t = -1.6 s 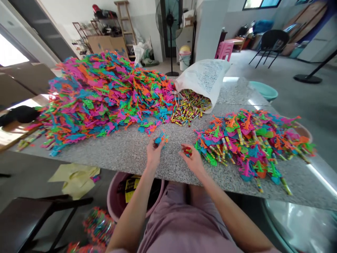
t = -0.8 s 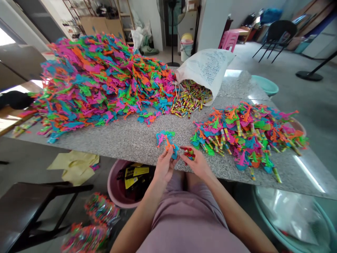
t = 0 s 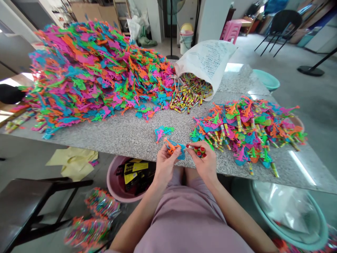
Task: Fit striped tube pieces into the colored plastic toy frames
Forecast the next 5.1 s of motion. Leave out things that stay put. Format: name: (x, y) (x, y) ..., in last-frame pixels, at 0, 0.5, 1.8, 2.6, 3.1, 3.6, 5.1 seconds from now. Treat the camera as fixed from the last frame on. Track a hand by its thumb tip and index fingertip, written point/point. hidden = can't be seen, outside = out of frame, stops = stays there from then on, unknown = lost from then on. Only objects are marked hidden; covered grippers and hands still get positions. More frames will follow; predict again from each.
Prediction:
pink and blue plastic toy frame: (160, 133) (160, 133) (174, 151) (176, 157) (174, 157) hidden hidden
green and blue plastic toy frame: (168, 131) (168, 131) (168, 131) (168, 131) (168, 131) (161, 131) (177, 147)
small bunch of striped tubes: (199, 151) (193, 154) (192, 146) (192, 155) (191, 162) hidden (192, 148)
left hand: (181, 150)/(177, 146) (181, 148)/(175, 147) (176, 152)/(172, 146) (178, 152)/(177, 151) (178, 150)/(178, 150) (157, 131)/(151, 128) (178, 147)/(173, 146)
right hand: (189, 149)/(189, 147) (188, 152)/(182, 148) (185, 148)/(183, 143) (188, 155)/(183, 149) (190, 160)/(180, 153) (256, 107)/(259, 103) (189, 149)/(185, 143)

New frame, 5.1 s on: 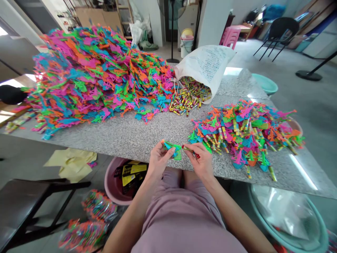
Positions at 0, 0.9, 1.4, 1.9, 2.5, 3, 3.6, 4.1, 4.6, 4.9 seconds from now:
green and blue plastic toy frame: (174, 150) (175, 149) (193, 141) hidden hidden hidden hidden hidden hidden hidden
pink and orange plastic toy frame: hidden hidden hidden hidden (169, 144) (173, 151) (178, 152) (199, 132) hidden hidden
pink toy frame with blue stem: hidden hidden hidden hidden (144, 124) (144, 124) (144, 124) (144, 124) (141, 126) (168, 144)
small bunch of striped tubes: (190, 150) (194, 152) hidden hidden (179, 149) (191, 156) (196, 157) hidden hidden hidden
left hand: (176, 149)/(171, 148) (178, 148)/(172, 148) (189, 144)/(184, 139) (151, 118)/(150, 113) (168, 148)/(163, 142) (175, 150)/(173, 148) (180, 153)/(178, 150) (177, 144)/(172, 136) (146, 128)/(140, 125) (168, 145)/(166, 139)
right hand: (187, 151)/(183, 145) (188, 151)/(183, 145) (206, 146)/(201, 138) unknown

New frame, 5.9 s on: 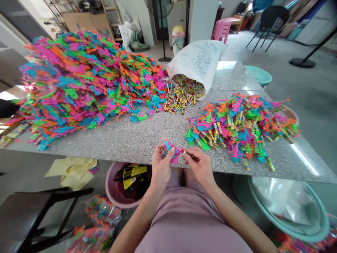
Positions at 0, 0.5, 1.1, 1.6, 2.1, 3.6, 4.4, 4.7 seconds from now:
handful of striped tubes: hidden hidden hidden (171, 102) (163, 122) (161, 125) (168, 120) (170, 126)
left hand: (175, 149)/(168, 147) (176, 149)/(169, 148) (156, 124)/(142, 119) (156, 120)/(147, 113) (160, 123)/(161, 119) (158, 133)/(159, 129) (167, 124)/(168, 125) (167, 124)/(172, 130)
right hand: (183, 155)/(181, 150) (182, 156)/(181, 153) (254, 98)/(253, 96) (163, 106)/(169, 101) (164, 129)/(164, 116) (174, 131)/(176, 128) (172, 126)/(172, 127) (164, 126)/(166, 126)

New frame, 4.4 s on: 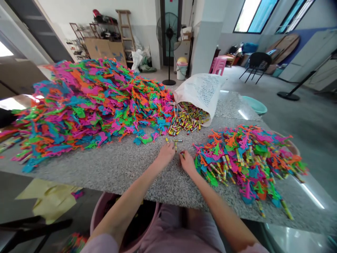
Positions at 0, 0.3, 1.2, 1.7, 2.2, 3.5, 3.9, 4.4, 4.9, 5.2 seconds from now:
handful of striped tubes: (175, 146) (178, 154) (174, 138) (166, 143) (160, 145) (168, 150) (182, 161) (201, 184) (218, 232) (224, 240)
green and pink plastic toy frame: (147, 140) (147, 140) (147, 140) (147, 140) (147, 140) (146, 140) (166, 159) (171, 180) (189, 214) (194, 219)
single yellow striped tube: hidden hidden hidden hidden hidden hidden hidden (188, 217) (193, 230) (198, 233)
left hand: (175, 151)/(176, 152) (175, 152)/(179, 158) (170, 138)/(165, 136) (166, 144)/(164, 143) (158, 139)/(161, 143) (147, 138)/(138, 139) (167, 158)/(163, 153) (169, 173)/(171, 171) (187, 222)/(187, 216) (193, 232)/(194, 224)
right hand: (180, 154)/(179, 154) (173, 155)/(174, 154) (177, 138)/(183, 136) (170, 141)/(173, 137) (161, 145)/(163, 139) (167, 153)/(167, 147) (175, 164)/(176, 160) (196, 192)/(195, 185) (214, 240)/(210, 226) (218, 244)/(216, 229)

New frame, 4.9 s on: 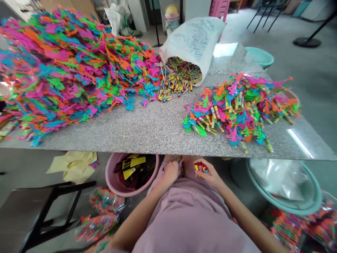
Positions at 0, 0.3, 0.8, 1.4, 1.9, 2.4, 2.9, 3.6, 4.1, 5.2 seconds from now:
handful of striped tubes: (201, 168) (206, 173) (208, 168) (198, 149) (195, 143) (192, 146) (196, 142) (257, 86) (167, 127) (189, 139)
green and pink plastic toy frame: (181, 163) (185, 166) (179, 164) (172, 141) (172, 143) (173, 140) (176, 138) hidden hidden hidden
single yellow striped tube: (182, 171) (184, 171) (190, 170) (187, 144) hidden hidden hidden hidden hidden hidden
blue toy frame with pink stem: (145, 103) (145, 103) (145, 103) (145, 103) (145, 103) (145, 103) (145, 103) (145, 103) (150, 117) (171, 139)
left hand: (179, 167)/(179, 164) (184, 174)/(185, 169) (191, 171)/(187, 165) (180, 138)/(182, 137) (177, 136)/(178, 139) (179, 135)/(177, 139) (181, 132)/(180, 136) (149, 110)/(137, 106) (149, 120)/(148, 118) (178, 137)/(174, 139)
right hand: (197, 172)/(195, 165) (200, 175)/(200, 167) (197, 171)/(199, 165) (191, 152)/(191, 148) (187, 147)/(186, 142) (188, 148)/(183, 143) (191, 143)/(187, 138) (248, 86)/(254, 84) (162, 129)/(163, 125) (182, 140)/(181, 137)

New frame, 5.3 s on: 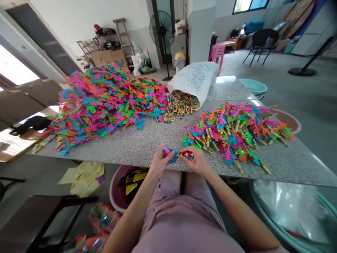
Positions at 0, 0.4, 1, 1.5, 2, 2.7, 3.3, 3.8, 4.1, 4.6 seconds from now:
handful of striped tubes: (187, 155) (181, 156) (183, 152) (184, 149) (184, 150) (180, 150) (179, 153) (184, 155) (183, 155) (199, 130)
blue toy frame with pink stem: (171, 154) (166, 157) (179, 149) stops
blue plastic toy frame: (140, 124) (140, 124) (140, 124) (140, 124) (153, 145) (152, 149) (166, 149) (169, 149) (169, 149) (194, 123)
small bunch of colorful toy frames: hidden hidden hidden (126, 119) (138, 138) (141, 138) stops
left hand: (176, 153)/(174, 155) (169, 157)/(168, 158) (149, 127)/(140, 122) (137, 121)/(128, 118) (148, 138)/(141, 132) (151, 150)/(155, 147) (167, 152)/(169, 151) (170, 150)/(171, 150) (170, 150)/(171, 149) (157, 139)/(150, 135)
right hand: (180, 157)/(179, 154) (174, 161)/(174, 161) (187, 153)/(182, 150) (186, 154)/(182, 150) (188, 154)/(184, 149) (176, 153)/(176, 148) (171, 155)/(173, 152) (176, 154)/(176, 154) (176, 153)/(176, 154) (193, 129)/(194, 128)

